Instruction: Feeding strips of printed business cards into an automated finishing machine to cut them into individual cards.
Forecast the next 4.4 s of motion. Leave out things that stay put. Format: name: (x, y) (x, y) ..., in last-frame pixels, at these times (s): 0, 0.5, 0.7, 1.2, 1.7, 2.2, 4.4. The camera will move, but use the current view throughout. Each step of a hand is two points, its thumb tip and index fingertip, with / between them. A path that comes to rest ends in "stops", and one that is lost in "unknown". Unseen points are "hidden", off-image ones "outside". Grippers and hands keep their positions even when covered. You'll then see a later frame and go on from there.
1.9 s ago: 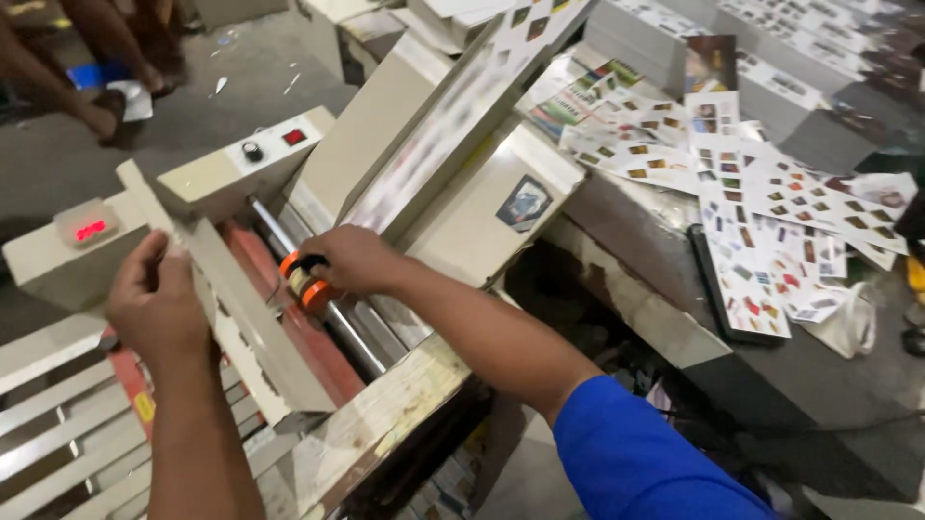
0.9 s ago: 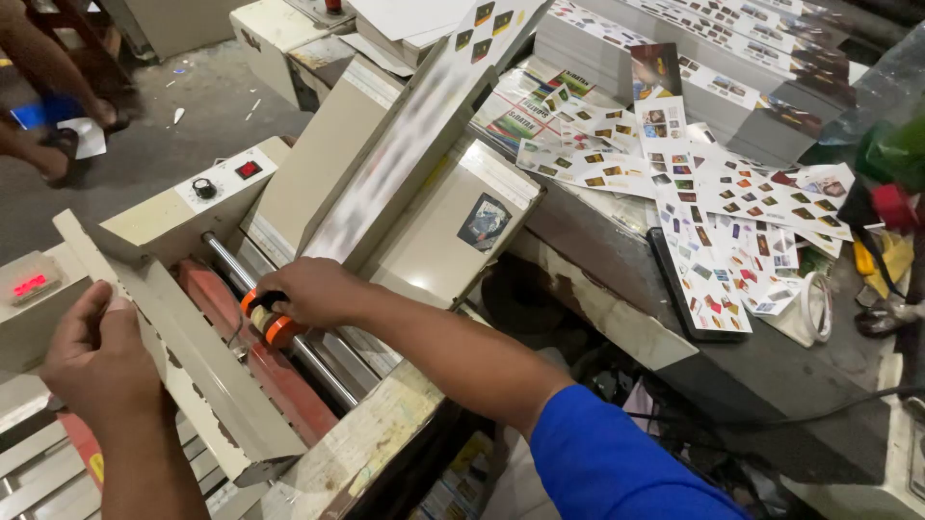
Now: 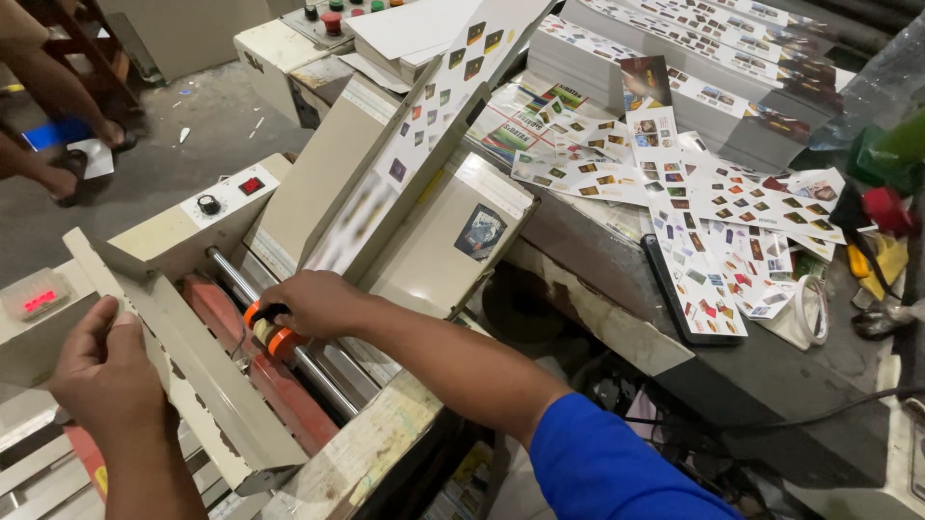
small black cloth: (273, 311) (273, 314) (267, 314) (265, 309) (262, 311) (270, 302) (303, 249)
beige hinged machine cover: (173, 361) (174, 366) (169, 370) (169, 365) (165, 365) (175, 362) (192, 337)
left hand: (119, 323)/(105, 303) (123, 328)/(104, 306) (121, 328)/(96, 308) (110, 323)/(88, 307) (110, 326)/(103, 303) (112, 325)/(107, 301) (114, 297)/(123, 267)
right hand: (286, 320)/(271, 315) (283, 323)/(266, 312) (273, 326)/(258, 312) (270, 324)/(253, 311) (272, 322)/(252, 310) (278, 316)/(261, 298) (310, 256)/(295, 248)

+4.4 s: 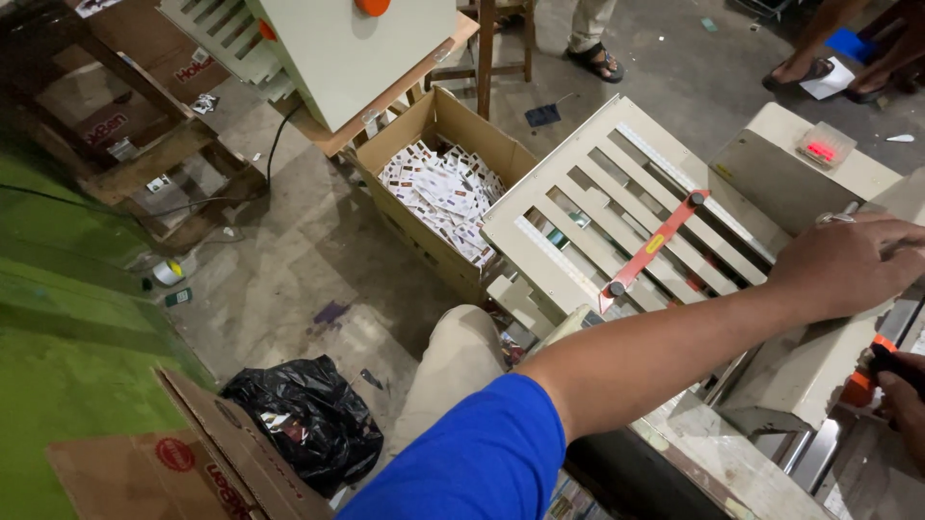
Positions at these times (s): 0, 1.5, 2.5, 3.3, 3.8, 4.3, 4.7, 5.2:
small black cloth: (899, 368) (858, 348) (851, 335) stops
beige hinged machine cover: (838, 311) (810, 284) (809, 274) (799, 286) stops
left hand: (915, 256)/(923, 244) (866, 239)/(880, 224) (851, 229)/(873, 216) stops
right hand: (895, 378)/(891, 356) (843, 361)/(854, 335) (842, 346)/(842, 325) stops

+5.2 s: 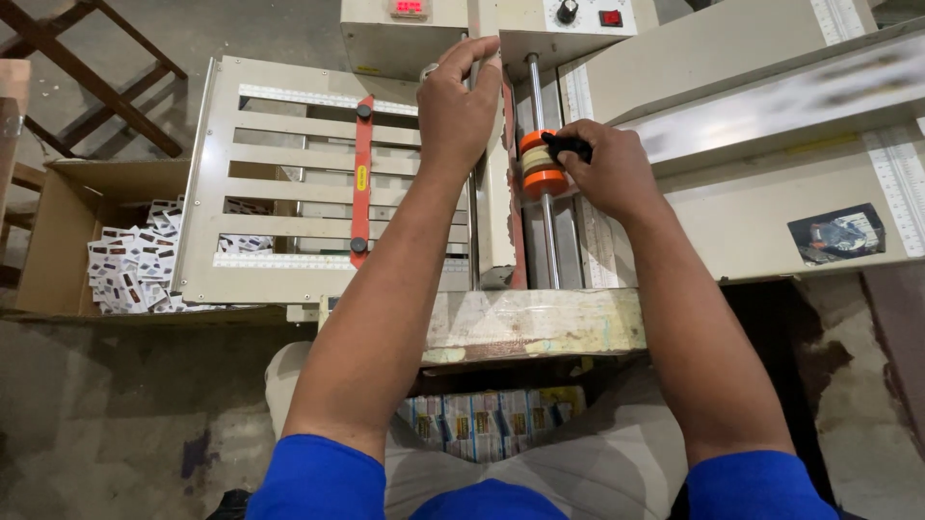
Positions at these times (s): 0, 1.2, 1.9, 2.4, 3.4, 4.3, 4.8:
small black cloth: (569, 146) (569, 148) (606, 120) (579, 148) stops
right hand: (568, 161)/(562, 138) (568, 161)/(563, 141) (600, 130)/(601, 107) (574, 157)/(565, 135) (577, 166)/(570, 141) stops

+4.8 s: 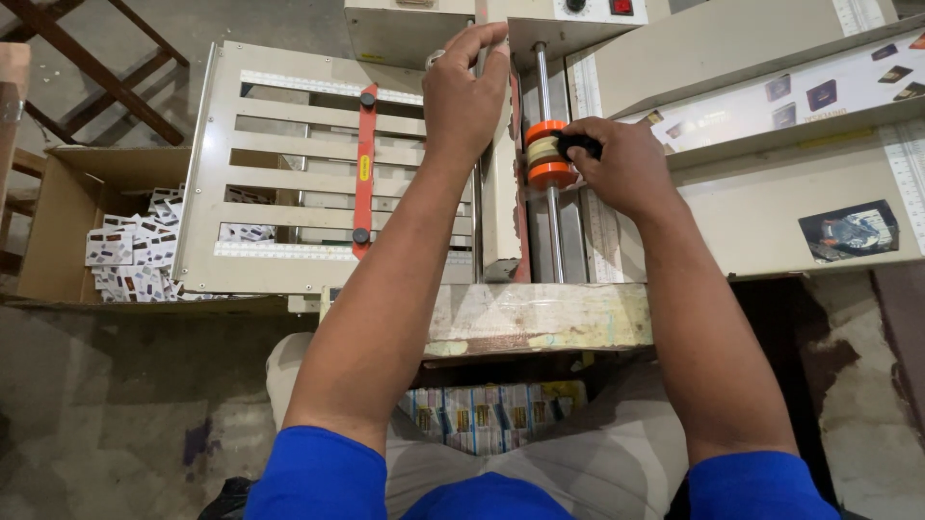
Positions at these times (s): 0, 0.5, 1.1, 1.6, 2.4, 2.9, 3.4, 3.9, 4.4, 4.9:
small black cloth: (580, 144) (580, 145) (580, 144) (579, 144) (613, 114) (639, 109) (646, 96) (626, 103) (576, 144) (575, 143)
right hand: (578, 155)/(571, 135) (579, 155)/(570, 135) (577, 157)/(571, 134) (578, 155)/(571, 134) (595, 113)/(586, 95) (618, 104)/(614, 107) (609, 105)/(634, 75) (621, 103)/(609, 77) (572, 161)/(564, 141) (573, 155)/(570, 135)

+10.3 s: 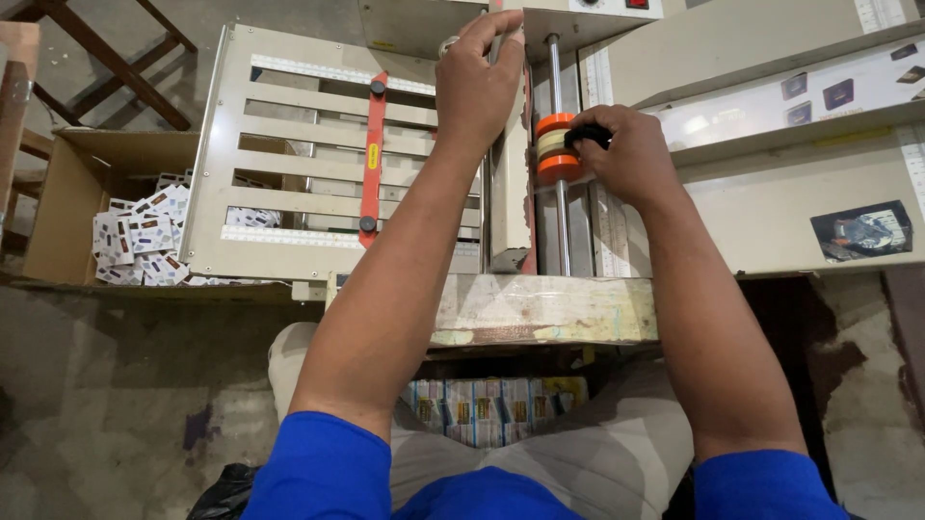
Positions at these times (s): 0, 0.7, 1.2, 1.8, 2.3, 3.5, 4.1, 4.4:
small black cloth: (588, 134) (588, 136) (587, 134) (588, 131) (613, 118) (594, 131) stops
right hand: (586, 147)/(575, 129) (585, 148)/(575, 131) (589, 149)/(576, 127) (588, 146)/(576, 124) (585, 122)/(589, 109) (586, 147)/(581, 123) stops

